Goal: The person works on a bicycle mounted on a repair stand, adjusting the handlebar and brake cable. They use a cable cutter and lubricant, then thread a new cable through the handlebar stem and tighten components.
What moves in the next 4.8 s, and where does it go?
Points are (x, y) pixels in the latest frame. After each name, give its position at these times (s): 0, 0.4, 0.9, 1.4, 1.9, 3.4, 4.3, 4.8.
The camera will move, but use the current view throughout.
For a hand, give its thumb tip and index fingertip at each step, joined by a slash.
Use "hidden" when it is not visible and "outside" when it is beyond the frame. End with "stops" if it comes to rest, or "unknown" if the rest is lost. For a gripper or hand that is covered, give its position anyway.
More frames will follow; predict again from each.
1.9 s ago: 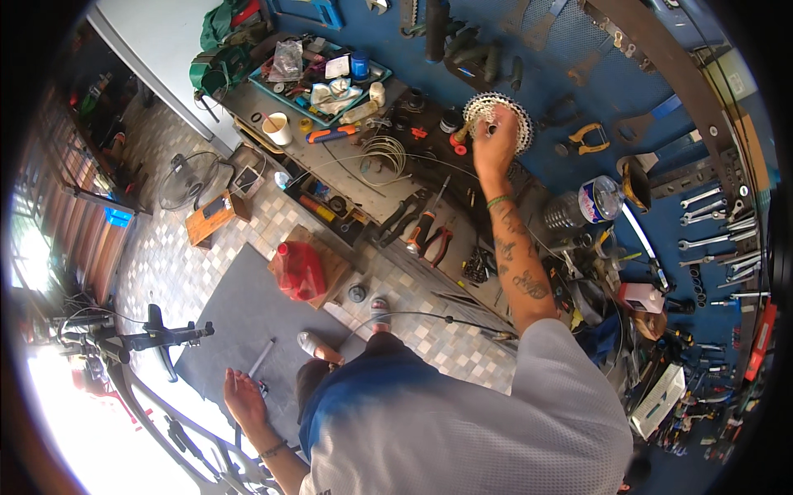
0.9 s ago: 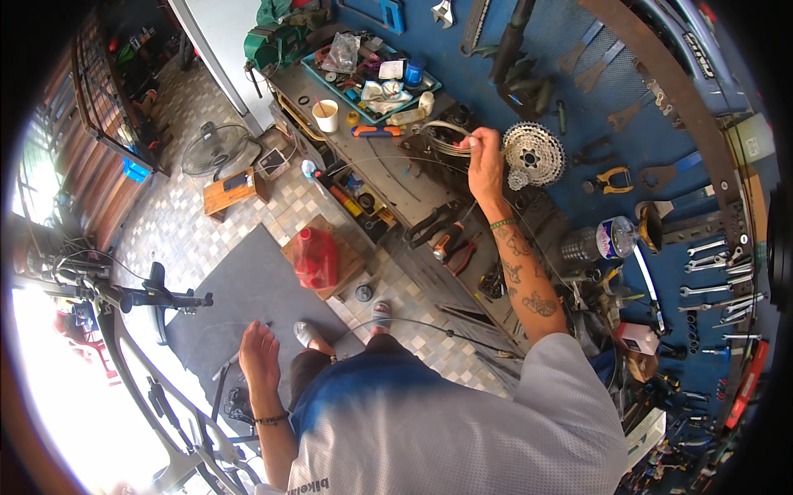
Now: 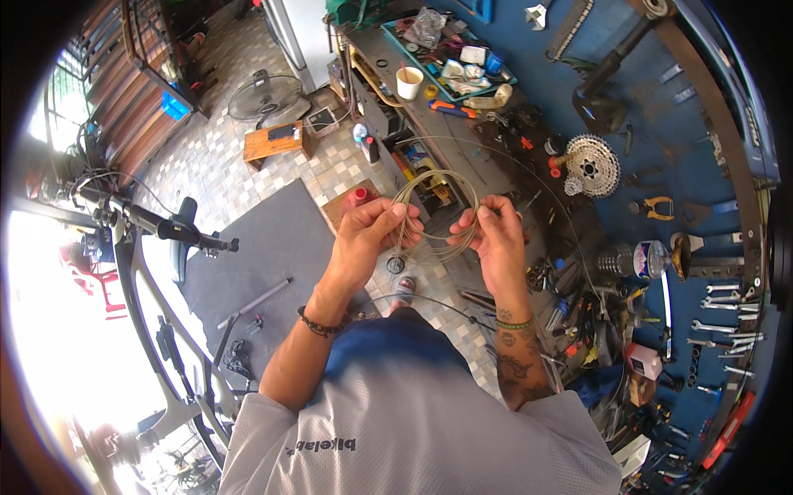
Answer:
coil of silver bicycle cable: (436, 213) (399, 227) (374, 239) (372, 235) (357, 235) (336, 237) (307, 232) (300, 223)
left hand: (399, 205)/(414, 214) (378, 227)/(388, 232) (355, 237)/(366, 234) (352, 235)/(361, 233) (323, 219)/(343, 225) (294, 212)/(304, 224) (274, 212)/(299, 209) (268, 211)/(292, 208)
right hand: (483, 208)/(477, 204) (432, 199)/(428, 189) (413, 213)/(408, 205) (418, 205)/(420, 199) (441, 176)/(431, 169) (382, 227)/(377, 227) (401, 234)/(398, 231) (359, 289)/(352, 308)

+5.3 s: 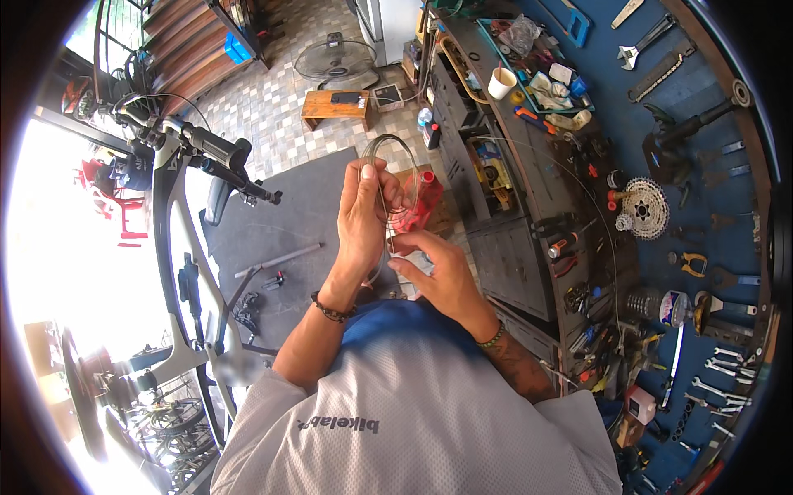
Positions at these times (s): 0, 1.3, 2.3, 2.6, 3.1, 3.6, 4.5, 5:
coil of silver bicycle cable: (390, 183) (421, 195) (422, 210) (421, 199) (431, 215) (382, 183) (395, 195) (388, 189)
left hand: (364, 166)/(388, 164) (395, 178)/(406, 199) (378, 183)/(386, 207) (372, 170)/(388, 196) (391, 172)/(393, 202) (329, 159)/(338, 179) (347, 163)/(356, 183) (347, 165)/(366, 177)
right hand: (395, 263)/(398, 240) (429, 204)/(435, 189) (552, 135)/(545, 132) (566, 141)/(561, 139) (459, 157)/(458, 155) (483, 201)/(474, 195) (423, 232)/(417, 225) (429, 236)/(427, 230)

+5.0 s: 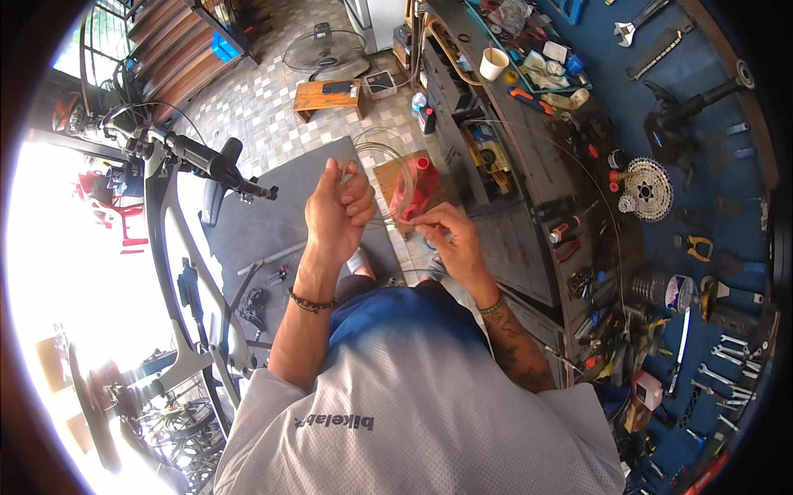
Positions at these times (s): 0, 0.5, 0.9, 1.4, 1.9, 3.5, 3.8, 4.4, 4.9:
coil of silver bicycle cable: (377, 182) (378, 174) (393, 190) (369, 202) (309, 215) (333, 193) (345, 203) (327, 210) (307, 209)
left hand: (333, 160)/(353, 171) (332, 159)/(348, 170) (347, 167)/(361, 186) (321, 179)/(333, 202) (255, 186)/(269, 210) (283, 175)/(307, 184) (285, 181)/(308, 200) (272, 188)/(289, 212) unknown
right hand: (422, 227)/(420, 222) (412, 248)/(420, 242) (446, 180)/(455, 172) (468, 159)/(477, 134) (458, 198)/(456, 212) (346, 255)/(354, 261) (379, 136)/(380, 135) (383, 170)/(388, 150) (376, 167)/(384, 142)

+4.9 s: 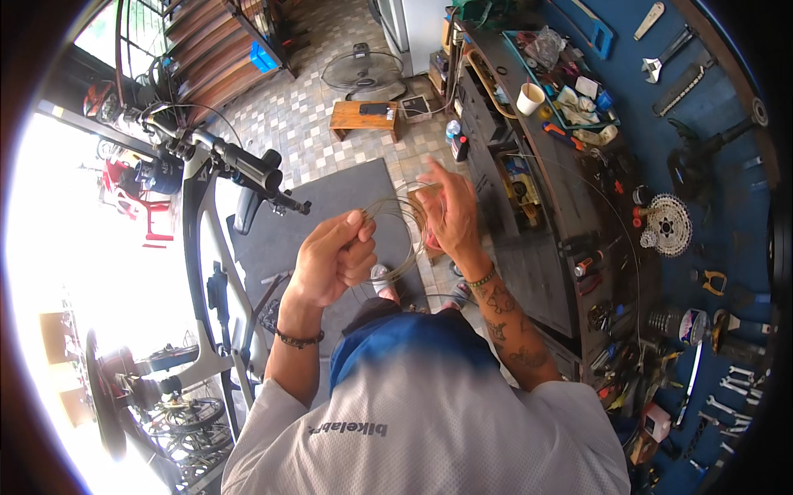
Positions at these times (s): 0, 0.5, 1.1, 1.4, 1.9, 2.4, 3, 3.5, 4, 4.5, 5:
coil of silver bicycle cable: (359, 229) (338, 227) (334, 175) (343, 180) (351, 195) (354, 196) (382, 215) (383, 221) (371, 229) (342, 233) (320, 240)
right hand: (423, 195)/(433, 171) (490, 302)/(488, 309) (401, 286)/(390, 272) (381, 277)/(384, 273) (360, 274)/(361, 281) (355, 272)/(358, 281) (399, 113)/(399, 93) (395, 153)/(381, 137) (513, 22)/(508, 6) (499, 20)/(490, 2) (520, 44)/(519, 38)

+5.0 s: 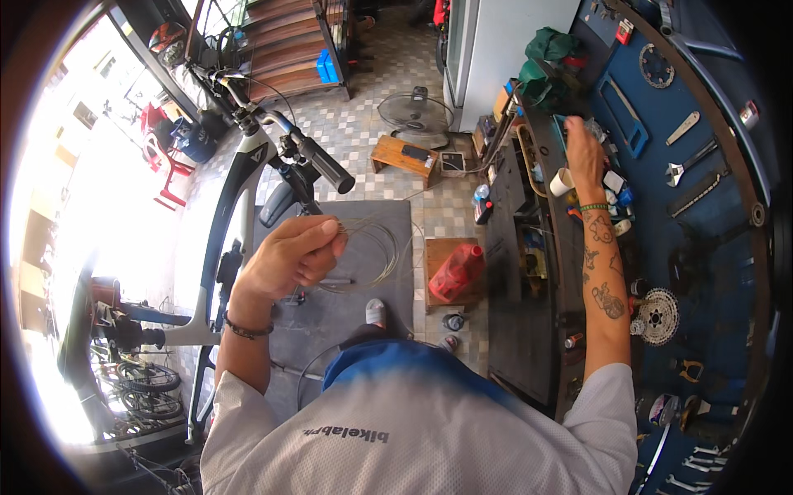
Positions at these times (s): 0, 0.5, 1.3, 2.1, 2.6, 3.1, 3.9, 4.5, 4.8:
coil of silver bicycle cable: (361, 254) (358, 219) (372, 154) (394, 164) (383, 89) (406, 36) hidden hidden (459, 294)
left hand: (327, 218)/(331, 253) (344, 180)/(340, 219) (352, 94)/(347, 139) (375, 100)/(375, 141) (349, 27)/(367, 45) outside unknown
right hand: (566, 131)/(567, 125) (452, 171)/(442, 161) (445, 215)/(441, 201) (466, 216)/(458, 210) (364, 272)/(364, 231) (422, 242)/(415, 246) (529, 346)/(516, 347) (476, 357)/(478, 333) (710, 404)/(588, 221)

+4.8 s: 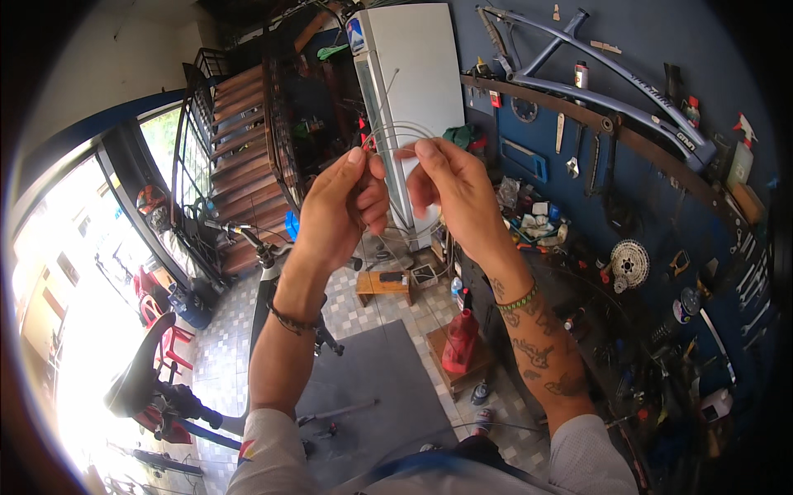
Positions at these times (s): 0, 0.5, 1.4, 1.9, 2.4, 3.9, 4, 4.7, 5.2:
coil of silver bicycle cable: (405, 173) (462, 160) (579, 265) (619, 249) (588, 267) (504, 303) (499, 301) (470, 315) (487, 305)
left hand: (349, 150)/(377, 170) (368, 284)/(386, 289) (356, 330)/(369, 333) (378, 321)/(388, 327) (421, 313)/(428, 319) unknown
right hand: (426, 155)/(417, 163) (460, 106)/(464, 136) (581, 222)/(582, 239) (631, 228)/(627, 237) (587, 258)/(586, 266) (513, 279)/(514, 286) (510, 276)/(511, 283) (473, 289)/(476, 296) (494, 274)/(496, 282)

